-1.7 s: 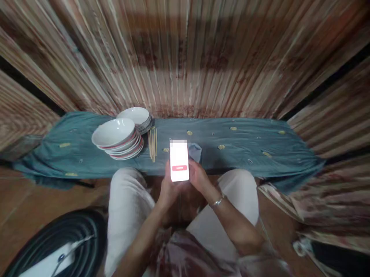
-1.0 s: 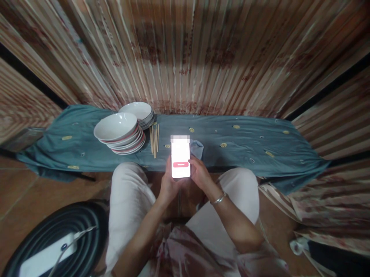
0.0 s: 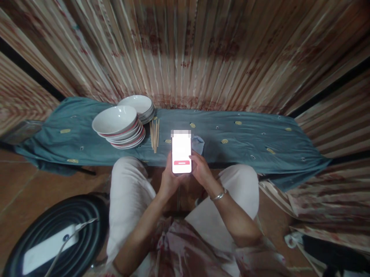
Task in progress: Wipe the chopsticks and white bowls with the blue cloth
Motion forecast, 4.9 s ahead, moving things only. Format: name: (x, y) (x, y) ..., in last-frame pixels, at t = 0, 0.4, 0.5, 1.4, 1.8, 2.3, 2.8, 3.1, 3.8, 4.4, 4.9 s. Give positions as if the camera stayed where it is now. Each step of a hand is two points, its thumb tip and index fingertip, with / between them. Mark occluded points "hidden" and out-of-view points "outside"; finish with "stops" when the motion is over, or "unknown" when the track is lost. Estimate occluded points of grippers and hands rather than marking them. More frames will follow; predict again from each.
smartphone: (182, 152) (182, 152) (182, 153) (182, 152) (183, 152) (186, 152) (199, 150) (225, 143) (281, 142) (290, 143) (294, 144)
left hand: (187, 172)/(172, 150) (187, 172)/(172, 151) (187, 172)/(172, 150) (189, 172)/(174, 150) (191, 173)/(175, 151) (187, 168)/(177, 150) (201, 174)/(194, 150) (200, 168)/(194, 148) (178, 154)/(179, 146) stops
right hand: (189, 157)/(187, 152) (188, 157)/(187, 153) (189, 157)/(187, 153) (189, 157)/(187, 153) (184, 158)/(184, 152) (179, 167)/(195, 151) (195, 164)/(209, 152) (224, 156)/(234, 150) (271, 150)/(298, 144) (282, 150)/(305, 146) (286, 149)/(308, 147)

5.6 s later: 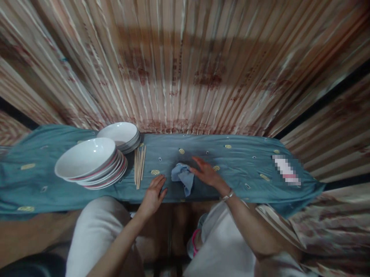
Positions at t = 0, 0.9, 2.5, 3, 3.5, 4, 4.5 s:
blue cloth: (183, 176) (175, 178) (175, 171) (171, 174) (163, 177) (158, 178) (168, 176)
single wooden chopstick: hidden hidden (171, 157) (167, 158) (157, 150) (153, 148) (164, 154)
left hand: (166, 188)/(168, 179) (160, 191)/(163, 179) (166, 177)/(167, 174) (166, 177)/(167, 175) (159, 171)/(159, 168) (154, 169)/(153, 167) (162, 173)/(163, 171)
right hand: (190, 169)/(190, 160) (173, 165)/(177, 171) (184, 160)/(182, 166) (175, 166)/(175, 167) (175, 166)/(175, 171) (174, 169)/(173, 170) (171, 161)/(172, 171)

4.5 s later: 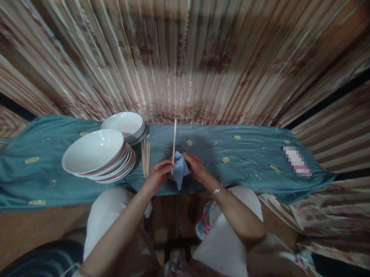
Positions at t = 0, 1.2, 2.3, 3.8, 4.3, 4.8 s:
blue cloth: (180, 168) (179, 159) (197, 149) (197, 149) (181, 160) (186, 156)
single wooden chopstick: (174, 145) (178, 148) (191, 160) (189, 160) (188, 153) (191, 152)
left hand: (174, 165)/(174, 164) (180, 167)/(179, 166) (185, 175)/(181, 174) (182, 172)/(179, 175) (180, 170)/(177, 175) (182, 172)/(178, 174)
right hand: (181, 153)/(182, 163) (181, 158)/(181, 161) (201, 142)/(202, 145) (202, 143)/(203, 146) (185, 156)/(186, 157) (190, 153)/(190, 153)

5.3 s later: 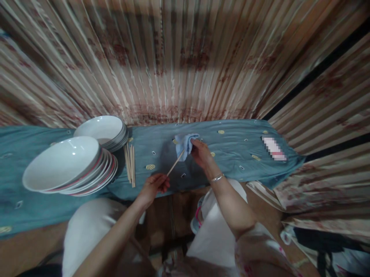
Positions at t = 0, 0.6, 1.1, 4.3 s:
blue cloth: (167, 160) (164, 163) (167, 165) (187, 165)
single wooden chopstick: (176, 162) (171, 152) (172, 148) (212, 151)
left hand: (170, 175)/(169, 180) (166, 171)/(165, 177) (161, 168)/(160, 173) (175, 163)/(175, 162)

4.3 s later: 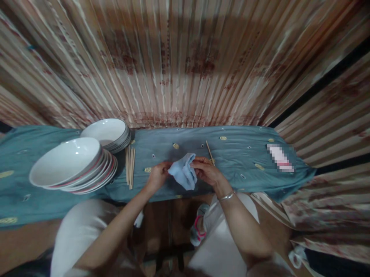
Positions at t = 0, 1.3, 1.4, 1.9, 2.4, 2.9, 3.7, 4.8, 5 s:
blue cloth: (184, 171) (175, 173) (175, 173) (174, 173) (176, 168) (167, 167) (161, 171) (172, 159) (163, 168)
pair of wooden chopsticks: hidden (133, 161) (133, 162) (145, 164) (152, 153) (158, 157) (166, 158) (170, 165) (169, 161)
left hand: (173, 168)/(174, 167) (135, 176)/(135, 167) (135, 175)/(135, 168) (137, 176)/(141, 171) (147, 166)/(148, 166) (157, 167)/(158, 167) (161, 171)/(161, 174) (167, 176)/(167, 180) (164, 173)/(163, 180)
right hand: (188, 167)/(189, 166) (179, 167)/(179, 168) (179, 167)/(179, 168) (178, 168)/(178, 168) (180, 163)/(180, 163) (170, 163)/(170, 163) (161, 167)/(162, 166) (175, 156)/(176, 158) (165, 165)/(167, 165)

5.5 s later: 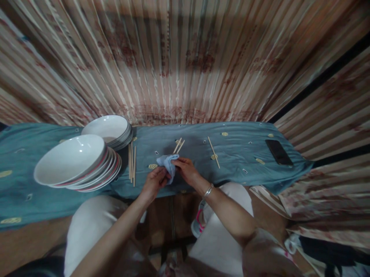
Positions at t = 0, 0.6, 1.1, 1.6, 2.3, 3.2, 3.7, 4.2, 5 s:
blue cloth: (168, 165) (178, 155) (175, 157) (169, 164) (173, 161) (174, 160) (172, 163) (173, 185) (171, 190)
pair of wooden chopsticks: (173, 156) (177, 163) (177, 160) (175, 156) (177, 157) (177, 156) (176, 155) (172, 174) (170, 181)
left hand: (169, 169)/(167, 173) (174, 173)/(172, 179) (173, 172)/(171, 176) (171, 171)/(170, 172) (172, 173)/(170, 180) (174, 173)/(173, 179) (171, 170)/(173, 175) (164, 161)/(164, 162) (167, 166)/(167, 166)
right hand: (170, 161)/(171, 162) (181, 152)/(182, 152) (178, 154)/(179, 156) (171, 161)/(171, 162) (175, 157)/(176, 157) (176, 157)/(177, 158) (174, 159)/(174, 160) (172, 180)/(171, 180) (168, 184)/(171, 184)

